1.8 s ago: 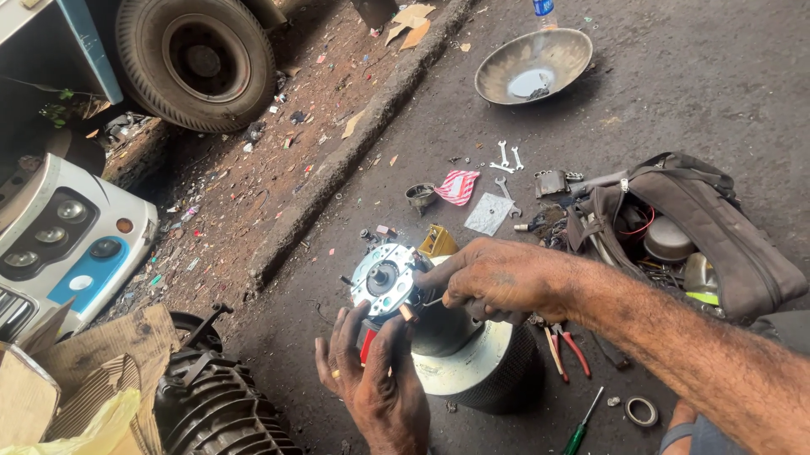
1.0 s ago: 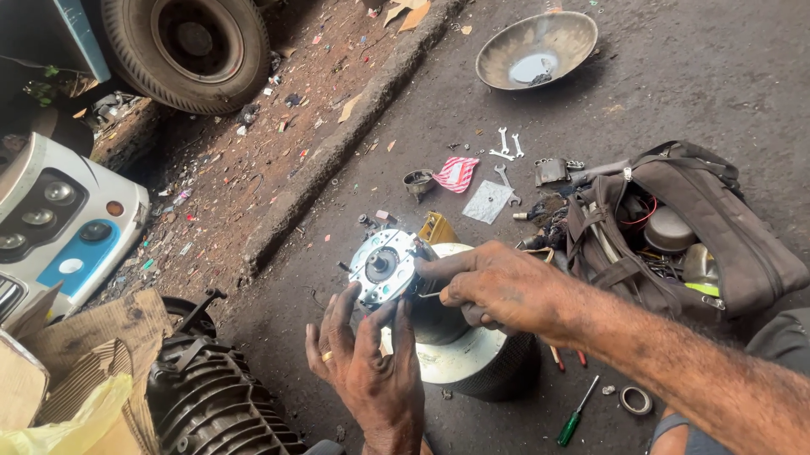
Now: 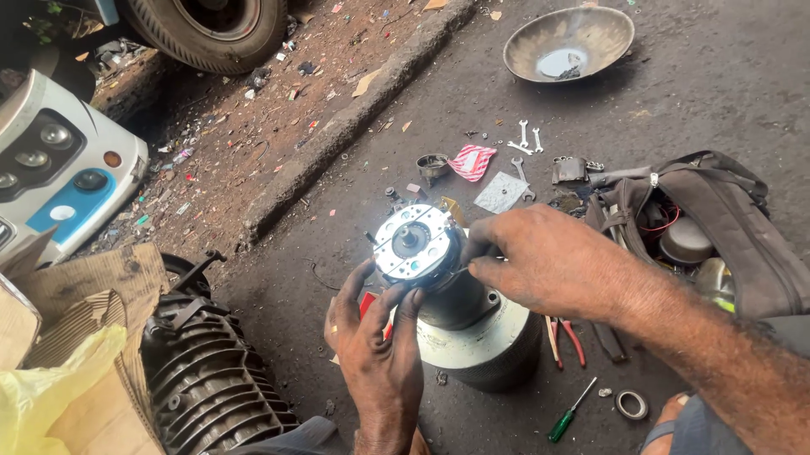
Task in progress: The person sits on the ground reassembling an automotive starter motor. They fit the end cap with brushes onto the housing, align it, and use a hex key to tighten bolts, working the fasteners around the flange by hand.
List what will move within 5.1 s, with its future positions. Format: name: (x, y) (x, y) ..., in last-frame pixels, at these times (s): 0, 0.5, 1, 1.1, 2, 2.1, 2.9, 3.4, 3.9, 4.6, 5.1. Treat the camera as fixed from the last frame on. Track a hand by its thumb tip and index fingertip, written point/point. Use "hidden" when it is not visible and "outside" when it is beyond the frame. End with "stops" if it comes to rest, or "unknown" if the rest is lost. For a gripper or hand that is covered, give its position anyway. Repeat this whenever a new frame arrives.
black starter motor: (445, 291) (445, 291) (438, 311) (436, 311) (464, 307) (463, 308) (445, 289) (448, 289) (425, 280) (422, 282) (419, 283)
round silver brush holder plate: (413, 241) (404, 254) (400, 260) (398, 260) (443, 258) (440, 259) (424, 247) (426, 250) (397, 238) (393, 243) (388, 238)
thin bent metal hex key: (466, 268) (462, 294) (462, 301) (465, 298) hidden hidden hidden hidden hidden (492, 272) (492, 290)
left hand: (418, 302)/(410, 290) (413, 305)/(379, 276) (413, 311)/(395, 281) (411, 309)/(388, 276) (471, 334)/(396, 308) (496, 325)/(393, 308) (441, 318)/(369, 264) (488, 304)/(375, 298) (416, 318)/(365, 246) (432, 303)/(350, 258) (439, 302)/(358, 247)
right hand: (468, 269)/(474, 255) (450, 300)/(437, 219) (449, 310)/(422, 231) (450, 309)/(425, 230) (477, 217)/(480, 227) (460, 228)/(460, 234) (449, 233)/(444, 229) (461, 233)/(454, 241) (457, 253)/(481, 222) (459, 289)/(466, 250) (459, 313)/(465, 265)

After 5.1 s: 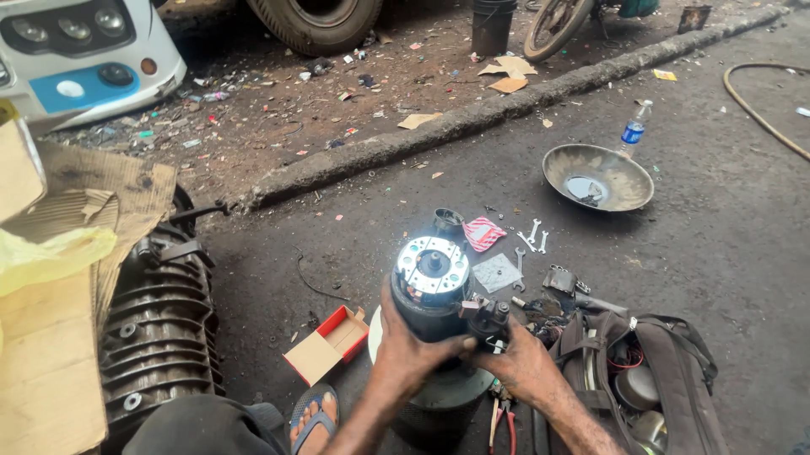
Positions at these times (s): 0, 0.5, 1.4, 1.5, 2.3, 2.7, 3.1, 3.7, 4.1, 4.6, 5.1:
black starter motor: (437, 313) (436, 309) (431, 319) (428, 326) (442, 306) (443, 297) (453, 309) stops
round silver brush holder plate: (433, 264) (436, 259) (431, 270) (419, 277) (444, 259) (452, 244) (467, 248) (460, 252) (463, 250) (458, 253) (457, 253)
thin bent metal hex key: (499, 346) hidden hidden hidden hidden (472, 352) (489, 328) (515, 291) (504, 279) (478, 239) (506, 240)
left hand: (464, 340)/(403, 260) (431, 337)/(414, 249) (386, 261)/(400, 251) (378, 266)/(392, 256) (406, 243)/(423, 241) (398, 253)/(402, 256) (416, 275)/(398, 231) (439, 287)/(434, 222) (446, 286)/(436, 224) (436, 291)/(432, 232) (438, 289)/(431, 235)
right hand: (465, 355)/(479, 315) (426, 372)/(462, 329) (424, 381)/(453, 350) (427, 379)/(458, 353) (424, 361)/(468, 315) (426, 363)/(468, 327) (524, 408)/(515, 394) (526, 306)/(524, 306) (515, 289)/(512, 290) (489, 245)/(492, 247) (487, 241)/(490, 245)

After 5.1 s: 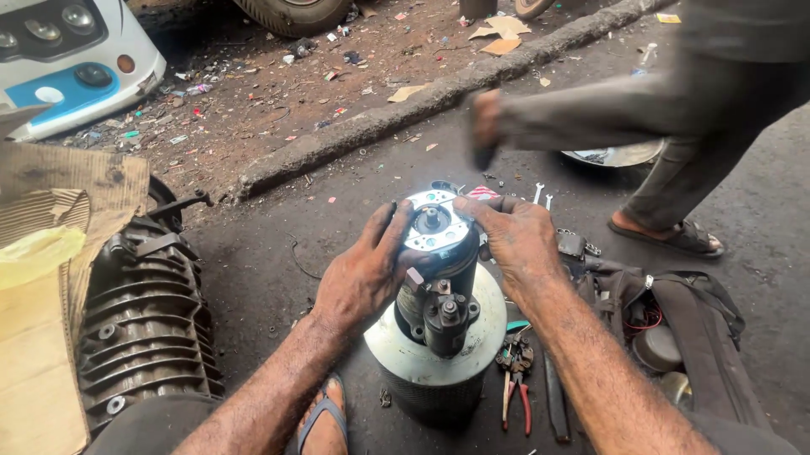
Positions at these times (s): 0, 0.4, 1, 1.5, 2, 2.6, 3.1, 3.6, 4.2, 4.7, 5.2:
thin bent metal hex key: (483, 203) (507, 202) (464, 259) (490, 250) (474, 240) (467, 260) (467, 263) (464, 265) (472, 266) stops
left hand: (416, 260)/(404, 205) (414, 257)/(408, 201) (413, 254)/(405, 200) (414, 259)/(405, 200) (417, 256)/(405, 198) (417, 256)/(406, 200) (412, 262)/(405, 203) (409, 264)/(405, 203) (410, 263)/(404, 203) (416, 262)/(406, 204) (410, 310)/(411, 277)
right hand: (462, 205)/(467, 210) (516, 206)/(510, 215) (470, 268)/(481, 258) (482, 262)/(481, 247) (463, 248)/(474, 234) (476, 264)/(472, 253) (483, 270)/(474, 257) (471, 280)/(473, 247) (488, 269)/(470, 243) (500, 260)/(470, 248) (498, 265)/(466, 251)

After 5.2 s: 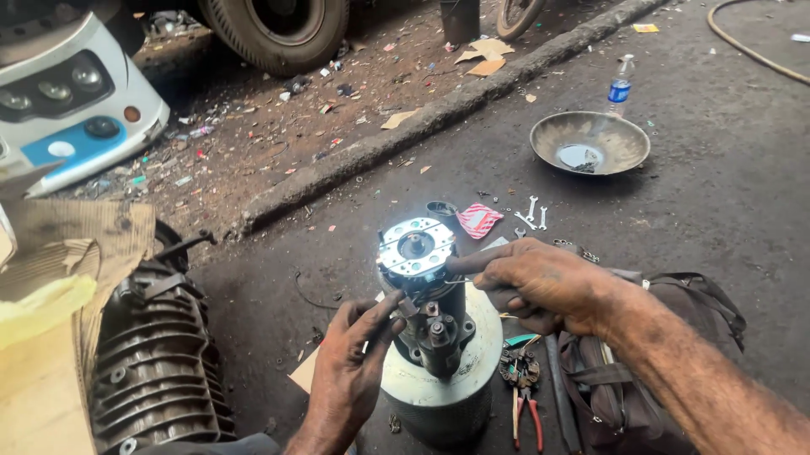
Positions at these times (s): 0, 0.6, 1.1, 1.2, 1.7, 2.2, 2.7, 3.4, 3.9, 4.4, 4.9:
black starter motor: (428, 308) (428, 308) (428, 308) (428, 308) (428, 308) (428, 308) (428, 308) (428, 308) (438, 294) stops
round silver brush holder plate: (416, 246) (418, 248) (419, 245) (419, 245) (426, 239) (424, 238) (427, 233) (423, 233) (407, 239) stops
thin bent metal hex key: (461, 281) (464, 283) (465, 280) (464, 280) (469, 274) (470, 274) (473, 269) (457, 254) (446, 242) (433, 245) (441, 242)
left hand: (399, 330)/(399, 297) (426, 304)/(420, 298) (411, 321)/(422, 280) (407, 319)/(425, 279) (421, 306)/(424, 279) (432, 285)/(419, 284) (430, 287)/(427, 277) (429, 286)/(424, 275) (416, 285)/(413, 275) stops
right hand: (479, 279)/(450, 268) (482, 280)/(453, 270) (483, 276)/(453, 268) (484, 275)/(454, 268) (487, 271)/(451, 263) (485, 270)/(454, 261) (493, 266)/(465, 259) (486, 253)/(481, 262) (448, 289)/(435, 258) (447, 286)/(428, 254) (441, 284)/(430, 256)

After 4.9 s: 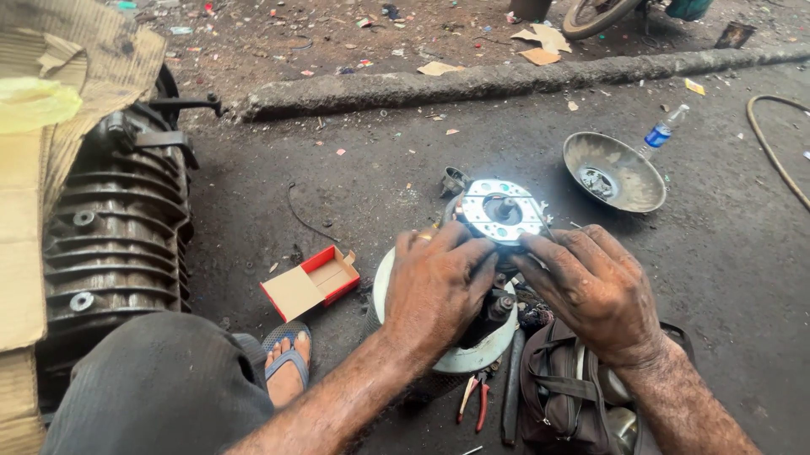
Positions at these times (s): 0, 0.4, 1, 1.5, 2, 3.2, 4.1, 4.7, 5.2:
round silver brush holder plate: (501, 211) (505, 212) (530, 228) (536, 218) (532, 216) (530, 219) (493, 223) (492, 210) (510, 206)
thin bent metal hex key: (544, 227) (603, 209) hidden hidden hidden (628, 218) (582, 235) (548, 299) (541, 285)
left hand: (496, 265)/(493, 254) (502, 269)/(485, 250) (524, 276)/(533, 229) (522, 269)/(541, 234) (522, 268)/(541, 232) (490, 264)/(475, 227) (489, 294)/(475, 260) (493, 281)/(481, 243) (494, 250)/(490, 238)
right hand: (521, 270)/(528, 238) (570, 263)/(584, 224) (559, 271)/(541, 268) (550, 244)/(540, 270) (542, 238)/(538, 269) (558, 273)/(568, 254) (568, 266)/(573, 225) (581, 307)/(563, 305) (551, 288)/(528, 296)

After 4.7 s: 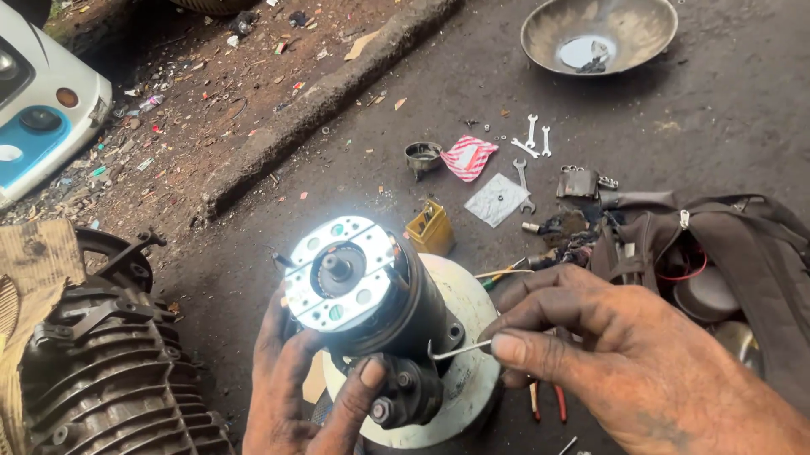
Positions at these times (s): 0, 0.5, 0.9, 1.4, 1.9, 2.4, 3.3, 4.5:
thin bent metal hex key: (471, 348) (455, 331) (445, 344) (450, 362) (431, 356) (420, 350) (440, 305) (434, 296)
left hand: (377, 368)/(348, 321) (345, 338)/(355, 308) stops
right hand: (514, 347)/(505, 338) (463, 335)/(450, 349) (458, 350)/(446, 362) (459, 335)/(454, 384) (448, 370)/(448, 393) (438, 356)/(442, 382) (446, 323)/(441, 298) (424, 296)/(415, 283)

